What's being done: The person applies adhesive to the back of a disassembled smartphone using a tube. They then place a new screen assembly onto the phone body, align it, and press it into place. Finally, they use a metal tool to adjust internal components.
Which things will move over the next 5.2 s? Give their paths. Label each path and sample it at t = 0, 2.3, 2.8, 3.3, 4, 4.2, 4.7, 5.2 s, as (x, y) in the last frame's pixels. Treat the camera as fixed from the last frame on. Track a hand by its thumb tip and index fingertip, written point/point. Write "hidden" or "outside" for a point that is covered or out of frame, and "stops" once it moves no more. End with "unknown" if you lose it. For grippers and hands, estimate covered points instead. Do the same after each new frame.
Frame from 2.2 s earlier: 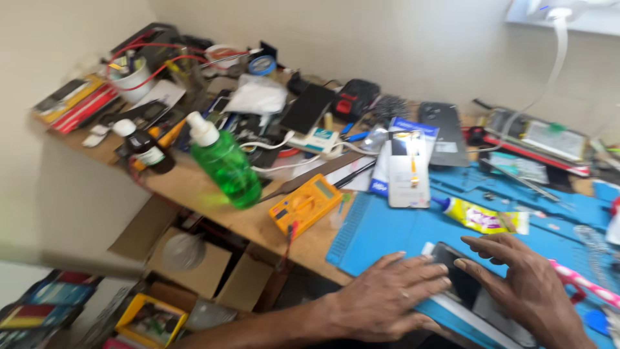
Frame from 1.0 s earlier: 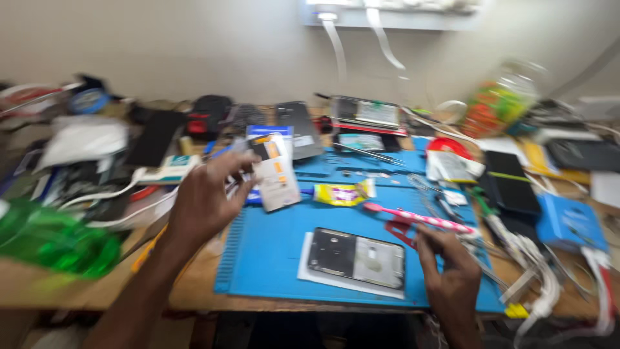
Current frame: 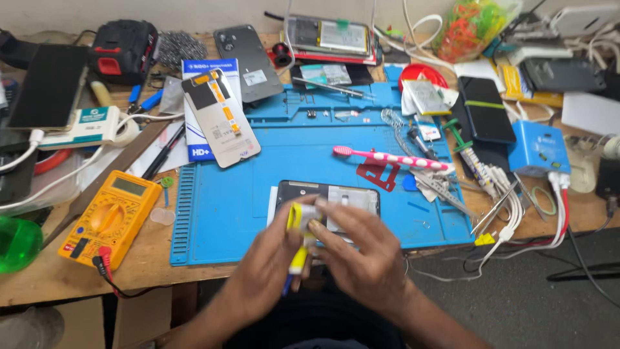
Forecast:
yellow glue tube: (298, 242) (338, 239) (413, 200) (337, 178) (328, 177) stops
small blue glue cap: (288, 285) (312, 247) (223, 189) (217, 192) stops
left hand: (297, 231)/(316, 211) (307, 242)/(297, 242) (237, 192)/(233, 181) (295, 239)/(292, 205) (304, 247)/(299, 213) stops

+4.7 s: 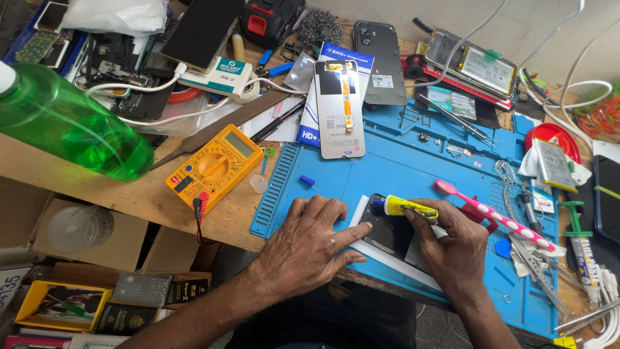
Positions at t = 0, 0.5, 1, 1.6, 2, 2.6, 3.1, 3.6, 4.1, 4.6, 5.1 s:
yellow glue tube: (407, 207) (407, 206) (408, 205) (409, 203) (409, 203) (409, 205) (407, 204) (407, 209) (409, 211) (415, 216) (421, 222)
right hand: (410, 214)/(413, 202) (410, 213)/(415, 200) (410, 211)/(416, 200) (409, 210)/(416, 200) (409, 209)/(417, 199) (410, 210)/(418, 203) (409, 210)/(418, 202) (411, 217)/(418, 207) (411, 220)/(418, 211) (418, 224)/(426, 215) (427, 232)/(433, 220)

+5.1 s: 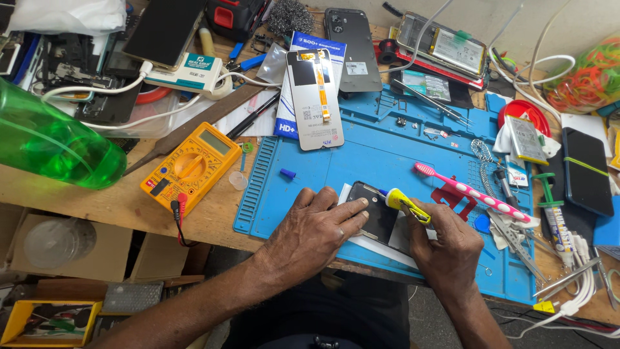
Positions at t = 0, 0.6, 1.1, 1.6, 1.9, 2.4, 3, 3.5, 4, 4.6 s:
yellow glue tube: (404, 204) (412, 208) (420, 213) (429, 219) (434, 221) (440, 225) (449, 231) (460, 236) (468, 240) (506, 262)
left hand: (345, 235)/(361, 218) (343, 233)/(360, 217) (342, 230)/(357, 218) (343, 231)/(357, 215) (339, 230)/(357, 215) (334, 228)/(355, 214) (335, 228)/(356, 214) (332, 228)/(355, 215) (332, 229)/(355, 215) (340, 235)/(360, 216)
right hand: (410, 213)/(415, 201) (419, 219)/(423, 207) (427, 224)/(431, 213) (433, 229)/(440, 216) (438, 232)/(445, 219) (442, 235)/(450, 225) (452, 239)/(460, 230) (462, 245)/(471, 234) (469, 249)/(480, 240) (508, 264)/(519, 257)

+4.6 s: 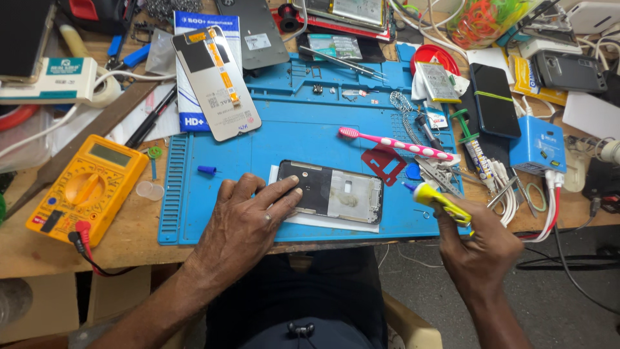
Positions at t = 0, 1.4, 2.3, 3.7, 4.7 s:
yellow glue tube: (438, 201) (314, 193) (313, 195) (311, 203) (317, 201)
black and silver phone frame: (329, 192) (333, 180) (332, 181) (335, 183) (337, 180)
left hand: (282, 216)/(298, 192) (284, 206)/(281, 149) (283, 206)/(281, 152) (272, 189)/(287, 151) (309, 177)/(306, 148)
right hand: (439, 201)/(447, 193) (319, 197)/(322, 182) (321, 202)/(320, 184) (320, 210)/(316, 194) (325, 203)/(320, 188)

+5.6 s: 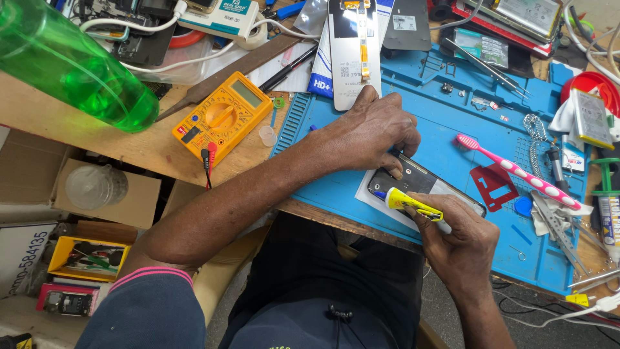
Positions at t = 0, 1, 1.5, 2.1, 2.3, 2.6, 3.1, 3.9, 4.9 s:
yellow glue tube: (410, 204) (424, 210) (435, 218) (445, 227) (450, 230) (455, 236) (468, 245) (492, 248) (533, 254)
black and silver phone frame: (429, 190) (426, 194) (423, 195) (419, 196) (419, 196) (416, 196) (413, 196) (411, 195) (420, 202)
left hand: (397, 183)/(404, 160) (394, 180)/(401, 159) (393, 182)/(398, 160) (391, 178)/(394, 158) (389, 179)/(392, 158) (387, 178)/(391, 159) (385, 178)/(386, 159) (381, 177)/(386, 156) (412, 242)/(445, 213)
right hand: (414, 208)/(415, 192) (428, 217)/(429, 203) (439, 223)/(439, 210) (450, 233)/(451, 219) (454, 237)/(456, 221) (458, 242)/(462, 228) (477, 256)/(479, 238) (498, 258)/(490, 237) (526, 254)/(545, 244)

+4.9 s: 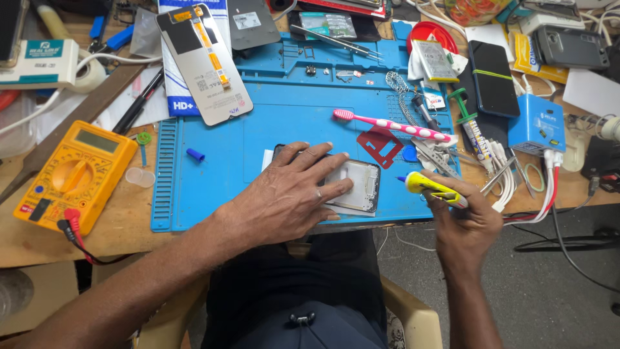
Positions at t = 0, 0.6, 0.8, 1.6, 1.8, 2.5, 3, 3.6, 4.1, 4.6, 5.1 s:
yellow glue tube: (431, 188) (405, 165) (402, 164) (399, 167) (399, 167) (400, 171) (402, 171) (402, 175) (405, 186) (411, 199) (415, 209)
black and silver phone frame: (326, 180) (314, 173) (315, 173) (320, 173) (321, 173) (322, 172) (325, 171) (328, 170) (328, 170) (332, 170) (334, 169)
left hand: (333, 220)/(349, 183) (332, 213)/(342, 170) (341, 214)/(342, 174) (347, 208)/(346, 172) (345, 207)/(345, 173) (348, 204)/(345, 172) (348, 207)/(346, 174) (351, 206)/(345, 174) (347, 195)/(349, 171) (348, 195)/(344, 179) (352, 198)/(349, 178)
right hand: (427, 190)/(436, 176) (401, 168)/(412, 157) (398, 170)/(408, 153) (398, 173)/(403, 155) (397, 173)/(403, 157) (403, 175)/(403, 159) (403, 173)/(405, 157) (411, 179)/(405, 163) (414, 189)/(408, 173) (419, 200)/(413, 185) (423, 211)/(418, 194)

